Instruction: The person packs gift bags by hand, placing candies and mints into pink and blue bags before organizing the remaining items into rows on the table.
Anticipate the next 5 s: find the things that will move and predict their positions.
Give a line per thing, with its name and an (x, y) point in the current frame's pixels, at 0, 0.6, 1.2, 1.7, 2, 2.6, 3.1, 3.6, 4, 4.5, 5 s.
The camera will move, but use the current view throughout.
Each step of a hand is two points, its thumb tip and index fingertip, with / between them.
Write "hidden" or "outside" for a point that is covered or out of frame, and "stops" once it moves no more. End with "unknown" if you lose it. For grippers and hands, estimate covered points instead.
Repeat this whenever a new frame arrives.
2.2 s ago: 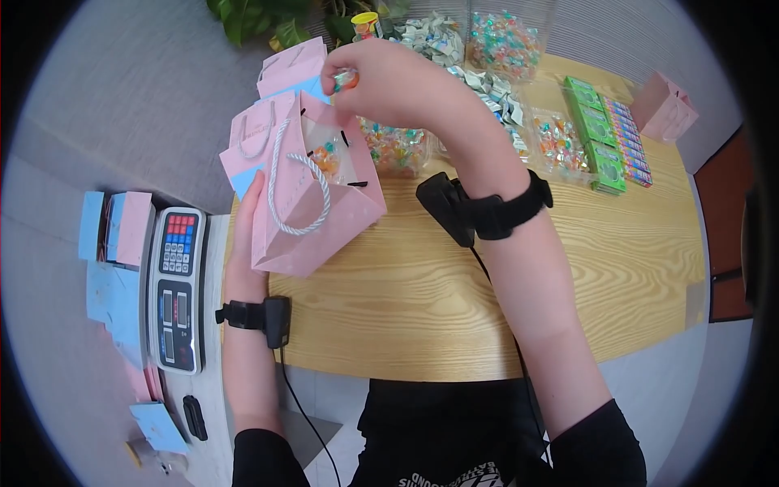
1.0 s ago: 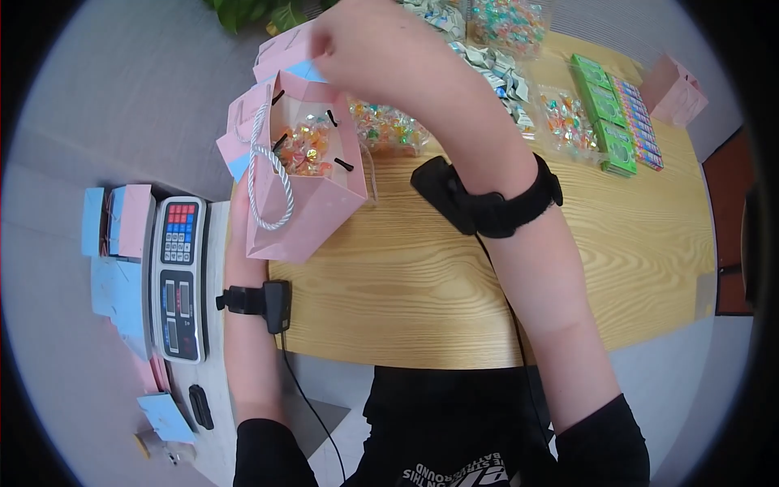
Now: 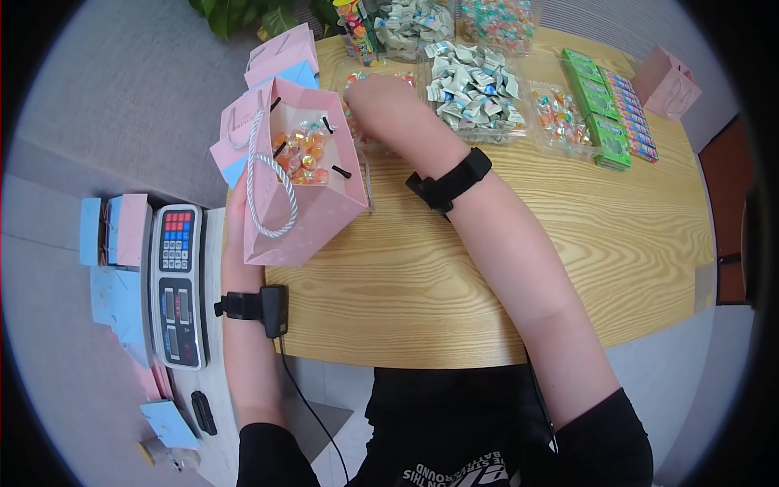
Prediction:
pink gift bag with rope handles: (304, 178) (307, 172) (292, 200) (301, 166) (260, 151) (358, 181) (377, 193) (390, 200) (442, 240) (694, 185) (679, 120)
handful of shiny wrapped candies: hidden (331, 51) (261, 153) (299, 123) hidden hidden hidden hidden hidden hidden hidden
left hand: (248, 167)/(274, 155) (250, 164)/(281, 151) (249, 171)/(280, 161) (244, 164)/(270, 144) (210, 170)/(244, 134) (329, 244)/(310, 151) (329, 222)/(321, 180) (338, 208)/(332, 181) (404, 240)/(387, 220) (715, 176)/(696, 150) (679, 106)/(673, 89)
right hand: (364, 115)/(361, 110) (331, 66)/(329, 45) (275, 176)/(254, 163) (245, 110)/(251, 102) (217, 150)/(249, 118) (384, 182)/(359, 157) (430, 178)/(408, 162) (462, 163)/(457, 140) (515, 189)/(512, 172) (732, 165)/(727, 151) (706, 117)/(700, 104)

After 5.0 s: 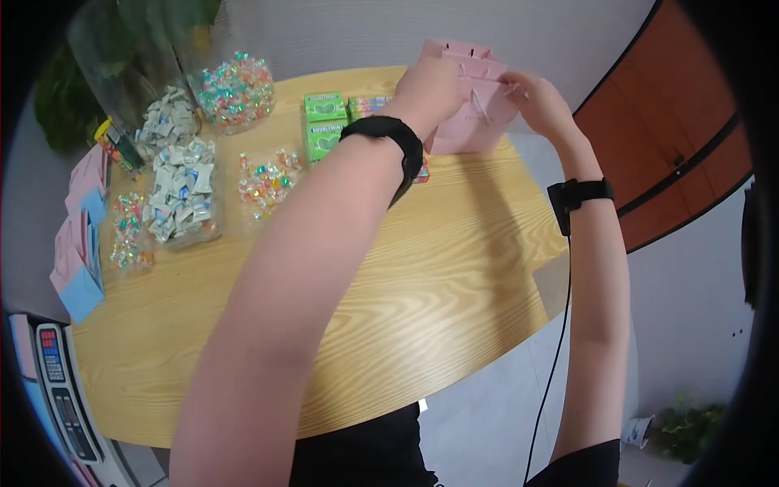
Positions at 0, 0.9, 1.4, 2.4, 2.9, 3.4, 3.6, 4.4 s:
pink gift bag with rope handles: (69, 253) (69, 253) (69, 253) (69, 253) (75, 247) (44, 231) (49, 218) (43, 169)
left hand: (461, 97)/(454, 80) (437, 121)/(441, 80) (273, 286)/(256, 271) (168, 318)/(170, 299) (66, 278)/(63, 263) (37, 264)/(35, 248) (36, 256)/(36, 236) (16, 211)/(35, 171)
right hand: (511, 91)/(501, 80) (525, 114)/(532, 117) (319, 238)/(328, 231) (222, 329)/(222, 303) (114, 322)/(114, 294) (98, 257)/(98, 225) (74, 224)/(87, 171) (35, 209)/(75, 161)

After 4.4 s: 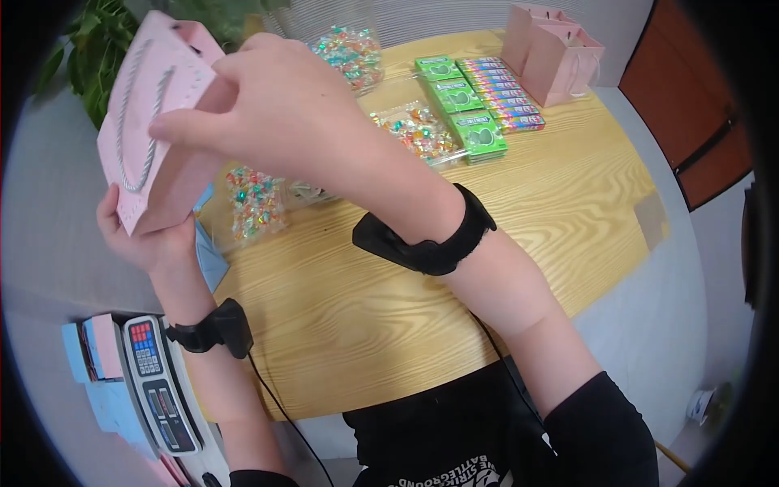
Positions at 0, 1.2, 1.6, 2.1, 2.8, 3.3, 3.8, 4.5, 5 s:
pink gift bag with rope handles: (158, 128) (244, 167) (256, 242) (348, 243) (360, 250) (362, 249) (363, 253) (364, 248) (360, 241)
colorful candy stick pack: (523, 127) (523, 127) (523, 127) (523, 127) (542, 139) hidden hidden hidden hidden
left hand: (113, 182)/(132, 145) (183, 203)/(225, 166) (200, 289)/(241, 247) (268, 289)/(299, 236) (295, 290)/(309, 231) (291, 283)/(315, 232) (303, 284)/(313, 224) (299, 282)/(313, 225) (295, 267)/(307, 221)
right hand: (174, 149)/(221, 106) (306, 234)/(314, 220) (273, 301)/(266, 263) (484, 69)/(475, 55) (537, 152)/(538, 138) (337, 258)/(327, 245) (351, 199)/(338, 200) (529, 130)/(522, 117) (543, 132)/(540, 122)

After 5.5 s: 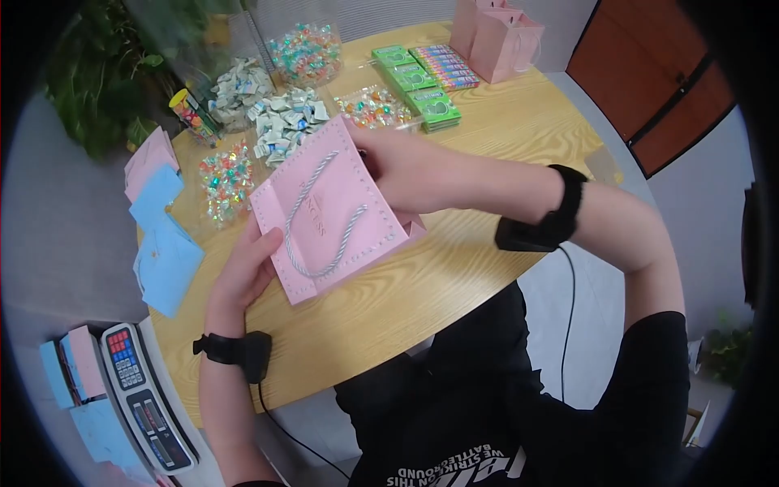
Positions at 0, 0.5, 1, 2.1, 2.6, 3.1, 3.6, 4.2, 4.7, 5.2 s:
colorful candy stick pack: (456, 79) (456, 79) (456, 79) (456, 79) (456, 79) (456, 79) (456, 79) (465, 85) (375, 157) hidden
left hand: (278, 229)/(281, 195) (281, 232)/(282, 194) (269, 227)/(284, 195) (271, 247)/(281, 201) (283, 240)/(280, 196) (281, 236)/(279, 196) unknown
right hand: (339, 198)/(315, 159) (284, 199)/(274, 215) (455, 72)/(448, 65) (355, 181)/(346, 165) (349, 243)/(320, 229) (320, 205)/(297, 208) (470, 79)/(461, 68) (479, 90)/(475, 83) (389, 177)/(388, 157) (326, 201)/(308, 209)

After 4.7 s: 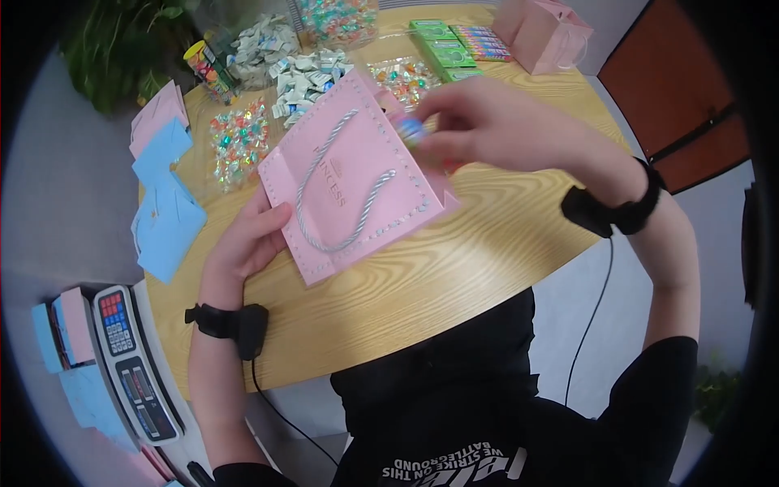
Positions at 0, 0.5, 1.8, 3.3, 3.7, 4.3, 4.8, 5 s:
pink gift bag with rope handles: (353, 178) (340, 181) (340, 187) (340, 184) (354, 179) stops
right hand: (427, 156)/(425, 134) (349, 173)/(327, 180) (346, 217)/(329, 220) (341, 190)/(333, 167) (316, 170)/(295, 179) (439, 39)/(434, 38) (497, 68)/(489, 57) (504, 68)/(503, 61)

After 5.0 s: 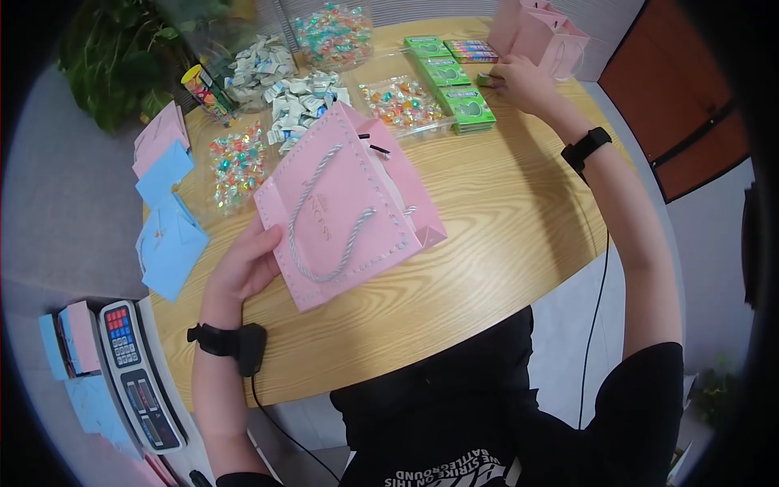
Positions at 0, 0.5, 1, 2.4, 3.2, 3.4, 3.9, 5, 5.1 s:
colorful candy stick pack: (491, 80) (426, 123) hidden hidden hidden hidden hidden hidden hidden
colorful candy stick pack: (478, 60) (478, 60) (478, 60) (478, 60) (454, 87) hidden hidden hidden hidden
colorful candy stick pack: (475, 54) (475, 54) (475, 54) (475, 54) (475, 54) (475, 54) (475, 54) (470, 58) (482, 71)
right hand: (499, 83)/(498, 76) (441, 130)/(443, 120) (300, 187)/(290, 196) (490, 70)/(474, 59) (467, 105)/(469, 85) (354, 203)/(340, 184) (320, 208)/(307, 199) (485, 63)/(473, 51) (492, 72)/(487, 64)

